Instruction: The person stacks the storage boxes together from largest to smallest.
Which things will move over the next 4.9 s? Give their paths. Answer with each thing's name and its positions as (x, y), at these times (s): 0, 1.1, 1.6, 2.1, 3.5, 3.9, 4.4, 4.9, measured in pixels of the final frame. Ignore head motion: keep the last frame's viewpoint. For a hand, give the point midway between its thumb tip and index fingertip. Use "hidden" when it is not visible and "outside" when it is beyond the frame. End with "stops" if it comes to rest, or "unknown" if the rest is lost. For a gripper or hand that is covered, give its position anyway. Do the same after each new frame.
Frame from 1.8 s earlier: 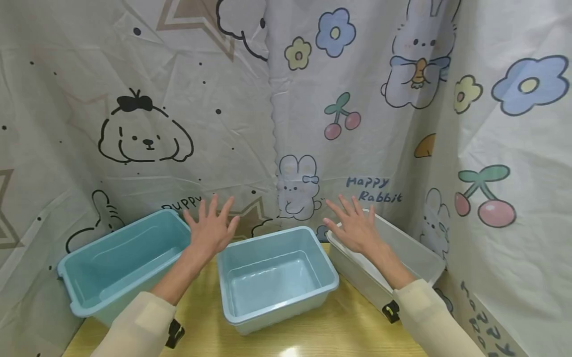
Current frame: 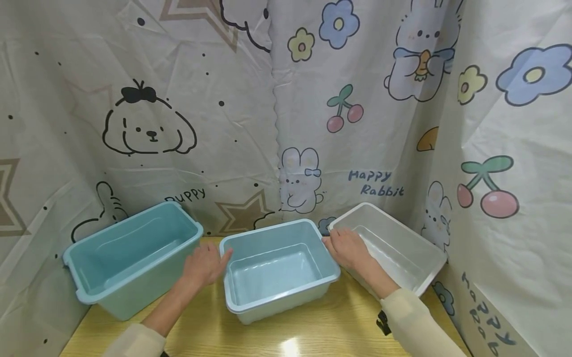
light blue shallow storage box: (280, 271) (280, 270) (279, 268) (279, 268) (281, 277) (277, 293) (276, 306) (275, 309)
left hand: (218, 251) (224, 264) (222, 266) (221, 264) (216, 268) (214, 277) (213, 290) (214, 294)
right hand: (322, 238) (320, 242) (317, 245) (318, 248) (331, 262) (332, 278) (331, 295) (330, 299)

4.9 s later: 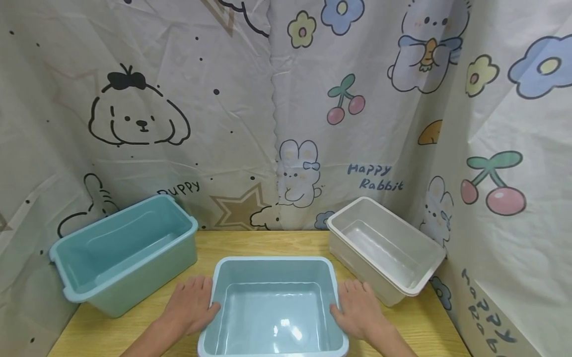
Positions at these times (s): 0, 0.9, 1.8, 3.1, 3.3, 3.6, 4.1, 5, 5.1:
light blue shallow storage box: (273, 307) (273, 309) (289, 307) stops
left hand: (210, 291) (210, 293) (243, 258) (303, 228) (312, 225) (319, 220) (327, 218) stops
right hand: (328, 296) (327, 297) (354, 285) (405, 275) (410, 277) (416, 278) (417, 279) (410, 278) (409, 279)

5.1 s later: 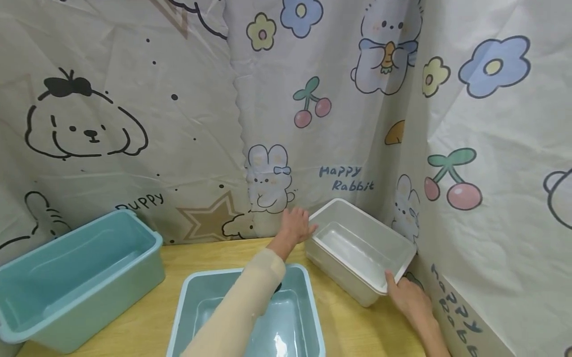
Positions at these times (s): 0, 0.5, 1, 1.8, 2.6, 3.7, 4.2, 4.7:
white storage box: (359, 250) (359, 249) (359, 249) (358, 248) (341, 236) (306, 216) (287, 219) (265, 240)
left hand: (304, 219) (304, 217) (301, 215) (299, 219) (278, 215) (229, 220) (200, 234) (173, 261)
right hand: (383, 278) (383, 276) (386, 278) (386, 278) (379, 266) (357, 241) (350, 239) (339, 252)

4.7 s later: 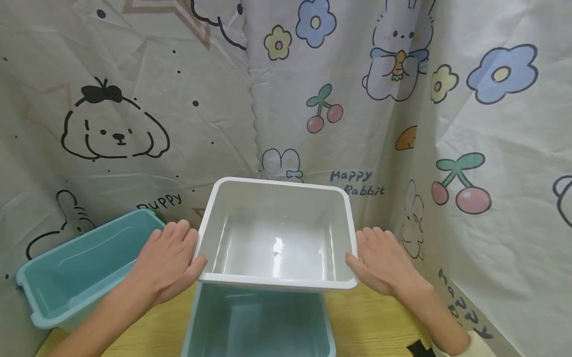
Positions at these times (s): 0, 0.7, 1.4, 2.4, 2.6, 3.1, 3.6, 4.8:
white storage box: (277, 234) (265, 267) (263, 284) (261, 296) (259, 299) (258, 304) (257, 306) (257, 309)
left hand: (192, 251) (171, 289) (173, 306) (175, 316) (175, 320) (178, 326) (178, 329) (179, 332)
right hand: (347, 250) (337, 271) (332, 283) (326, 294) (324, 298) (321, 302) (319, 304) (317, 308)

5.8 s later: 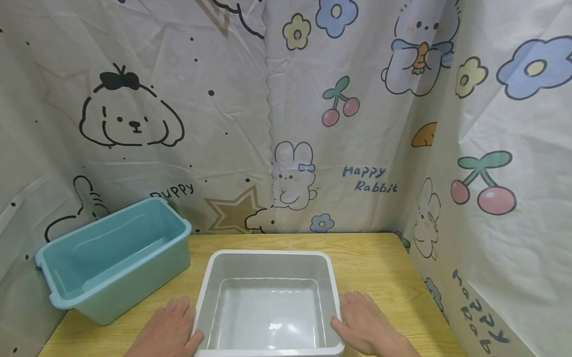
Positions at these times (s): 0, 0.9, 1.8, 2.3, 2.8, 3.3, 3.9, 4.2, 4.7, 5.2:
left hand: (193, 321) (192, 323) (155, 296) (109, 284) (73, 293) (59, 301) (61, 294) (63, 291) (61, 296) (58, 299)
right hand: (328, 308) (326, 306) (309, 258) (265, 239) (237, 219) (219, 213) (198, 219) (191, 228) stops

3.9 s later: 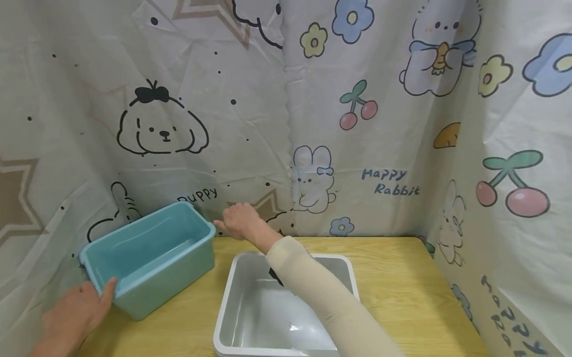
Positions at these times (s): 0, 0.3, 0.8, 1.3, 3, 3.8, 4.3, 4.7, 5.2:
teal deep storage box: (149, 257) (149, 257) (150, 257) (149, 256) (158, 254) (159, 230) (173, 214) (196, 207) (232, 205)
left hand: (103, 288) (104, 285) (103, 289) (100, 292) (98, 280) (97, 260) (105, 247) (126, 235) (157, 233)
right hand: (221, 221) (215, 229) (216, 229) (214, 230) (216, 230) (224, 208) (240, 194) (265, 194) (299, 197)

